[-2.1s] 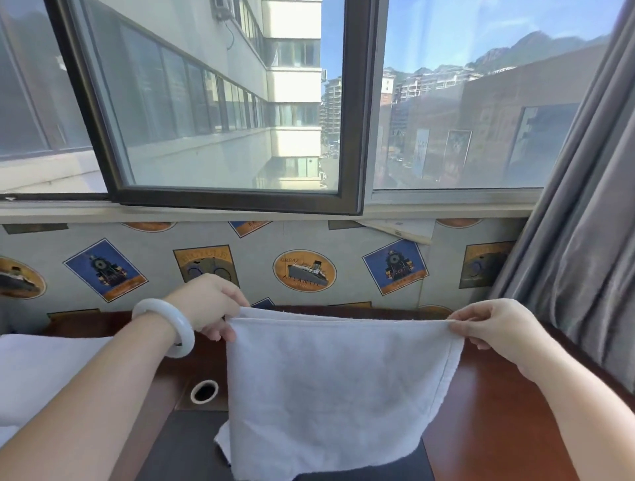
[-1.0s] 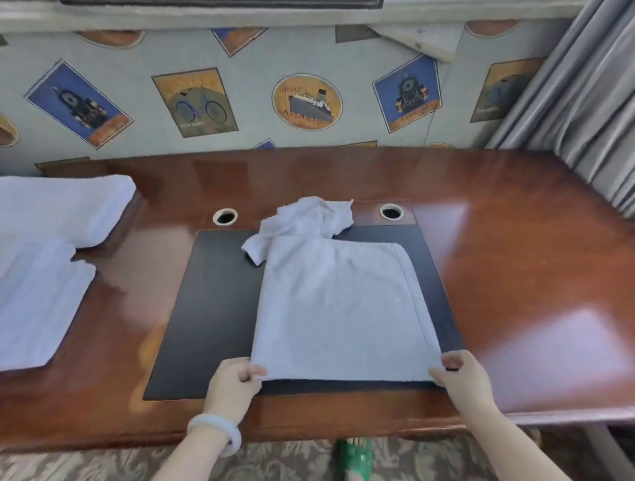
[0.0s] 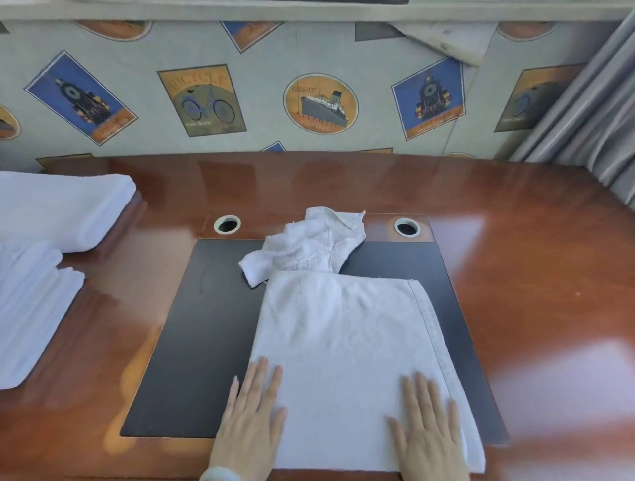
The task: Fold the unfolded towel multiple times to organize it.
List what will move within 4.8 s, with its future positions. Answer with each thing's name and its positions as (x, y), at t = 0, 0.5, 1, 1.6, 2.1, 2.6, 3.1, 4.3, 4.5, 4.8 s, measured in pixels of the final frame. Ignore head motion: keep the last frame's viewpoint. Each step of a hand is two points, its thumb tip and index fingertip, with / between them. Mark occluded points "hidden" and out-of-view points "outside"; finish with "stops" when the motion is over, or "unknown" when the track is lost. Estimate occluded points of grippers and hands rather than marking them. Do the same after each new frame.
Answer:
white hand towel: (352, 369) (352, 369) (352, 369) (352, 369) (352, 369) (352, 369) (352, 369) (352, 369) (352, 369) (359, 342)
white towel with loose threads: (308, 246) (308, 246) (307, 237) (266, 226) stops
left hand: (277, 405)/(271, 379) (308, 361)/(299, 330) (332, 276)/(335, 263) (315, 323)/(305, 296) (322, 310)/(314, 297) (320, 296)/(310, 282) (297, 296)/(279, 284) (280, 390)/(268, 346) (284, 444)/(285, 404) (265, 454)/(271, 435)
right hand: (394, 409)/(406, 378) (349, 342)/(355, 320) (351, 327)/(356, 301) (326, 315)/(324, 298) (368, 310)/(377, 287) (394, 292)/(403, 279) (400, 281)/(417, 266) (415, 402)/(432, 370) (415, 445)/(412, 410) (409, 440)/(408, 420)

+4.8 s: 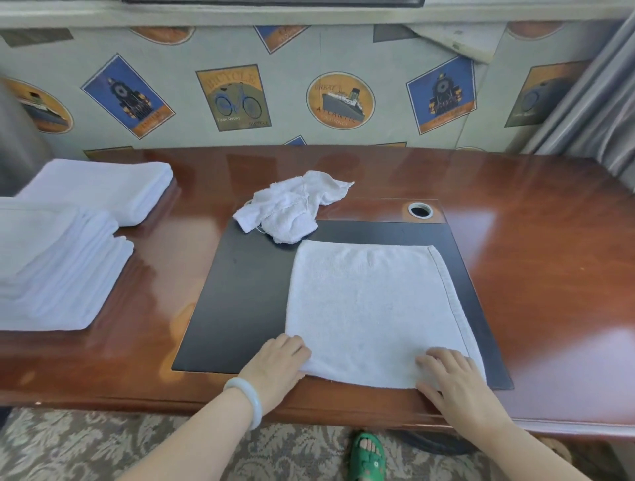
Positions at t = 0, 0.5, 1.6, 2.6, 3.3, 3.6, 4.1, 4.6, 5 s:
white hand towel: (375, 312) (374, 308) (373, 323) (370, 306) (368, 294) (372, 297) stops
left hand: (295, 392)/(300, 374) (278, 391)/(296, 377) (297, 286)/(291, 293) (297, 262)/(296, 272) (279, 308)/(280, 301) (275, 299)/(278, 293) (318, 291)/(315, 282) (341, 295)/(335, 284) (345, 301)/(339, 283)
right hand: (422, 382)/(421, 367) (480, 389)/(448, 373) (442, 296)/(440, 300) (409, 272)/(412, 264) (306, 298)/(298, 275) (304, 300)/(297, 277) (392, 295)/(402, 281) (392, 300)/(398, 283) (400, 286)/(405, 278)

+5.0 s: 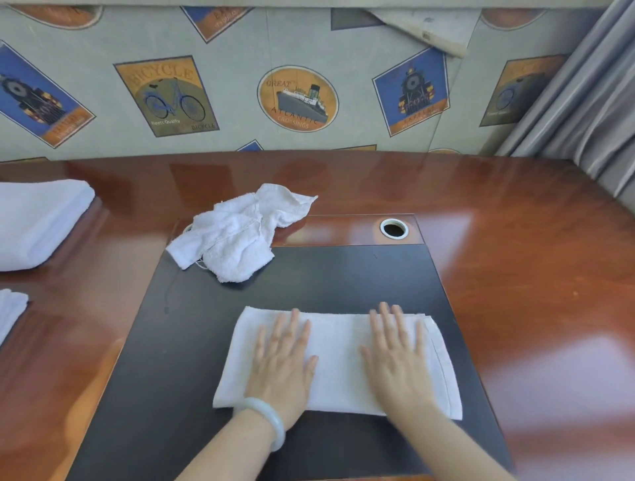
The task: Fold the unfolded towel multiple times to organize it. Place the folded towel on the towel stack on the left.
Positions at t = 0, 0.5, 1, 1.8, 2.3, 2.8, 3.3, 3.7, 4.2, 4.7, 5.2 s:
white hand towel: (337, 362) (337, 362) (338, 363) (256, 364) outside outside outside outside outside outside outside
left hand: (306, 359)/(299, 331) (260, 360)/(248, 339) (265, 343)/(240, 309) (136, 333)/(122, 356) outside outside outside outside outside outside outside
right hand: (373, 337)/(379, 320) (417, 368)/(421, 336) (417, 347)/(430, 319) (332, 298)/(331, 303) (1, 285)/outside outside outside outside outside outside outside

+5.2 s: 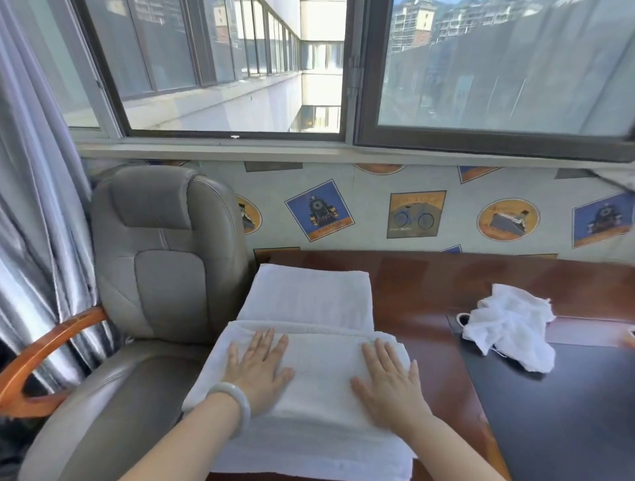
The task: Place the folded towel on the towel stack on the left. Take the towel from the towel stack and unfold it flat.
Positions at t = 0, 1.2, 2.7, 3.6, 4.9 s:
white towel with loose threads: (510, 325) (505, 326) outside (597, 387) outside
left hand: (290, 364)/(284, 332) (537, 357)/(512, 329) outside (547, 369)/(532, 376) outside
right hand: (352, 377)/(367, 336) (546, 349)/(541, 339) outside outside outside

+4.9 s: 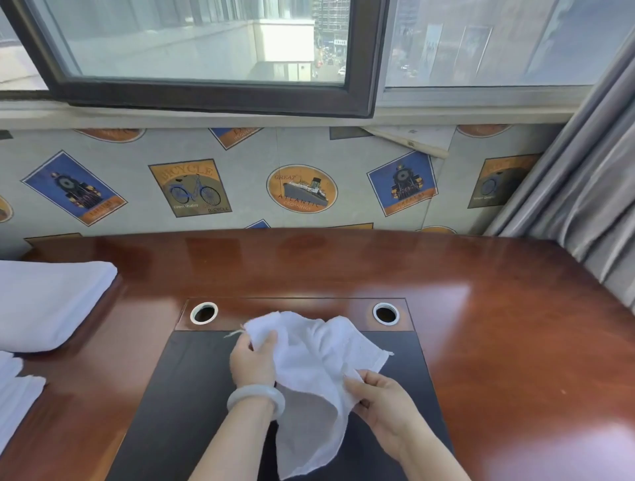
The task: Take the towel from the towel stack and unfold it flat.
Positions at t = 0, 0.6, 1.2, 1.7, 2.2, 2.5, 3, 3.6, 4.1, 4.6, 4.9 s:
white towel with loose threads: (313, 377) (329, 358) (324, 366) (323, 353) (312, 309) (312, 296) (313, 254) (311, 372) (312, 391) stops
left hand: (270, 334)/(270, 339) (335, 346)/(346, 348) (338, 347)/(351, 347) (256, 337)/(264, 339) (192, 259)/(199, 254) (184, 240)/(195, 236) (205, 197)/(209, 189) (216, 450)/(222, 441) (239, 410)/(241, 400) (276, 419)/(271, 400) (278, 383)/(273, 358)
right hand: (345, 385)/(339, 388) (351, 353)/(352, 342) (342, 361)/(336, 340) (382, 266)/(381, 264) (421, 250)/(421, 251) (427, 238)/(427, 239) (416, 193)/(419, 204) (398, 431)/(407, 422) (374, 426)/(376, 407) (326, 416)/(336, 390) (324, 376)/(333, 352)

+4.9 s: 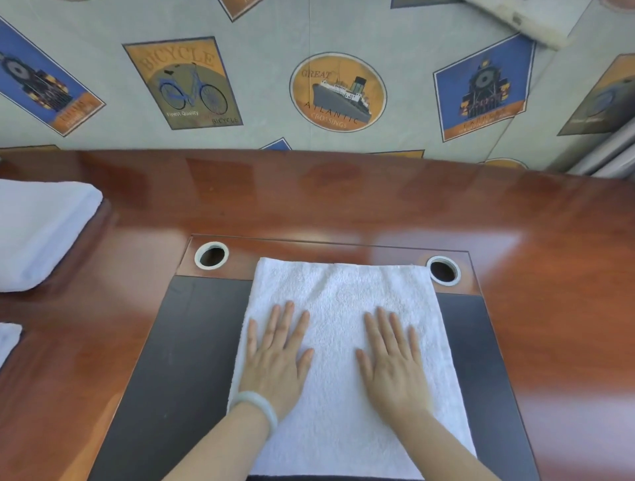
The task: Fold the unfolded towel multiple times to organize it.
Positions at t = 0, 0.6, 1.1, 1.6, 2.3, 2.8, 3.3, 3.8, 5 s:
white towel with loose threads: (345, 365) (345, 365) (345, 365) (345, 365) (346, 347) (355, 408) (355, 398) (353, 380) (350, 371)
left hand: (306, 349)/(299, 317) (292, 292)/(283, 271) (311, 349)/(303, 321) (315, 409)/(309, 371) (232, 467)/(281, 420) outside/(265, 467) (237, 417)/(246, 425) (240, 343)/(241, 356) (243, 310)/(239, 326)
right hand: (364, 346)/(375, 315) (373, 288)/(383, 278) (365, 344)/(374, 315) (352, 407)/(364, 365) (433, 458)/(424, 451) (511, 480)/outside (465, 410)/(457, 410) (447, 330)/(443, 333) (328, 352)/(330, 327)

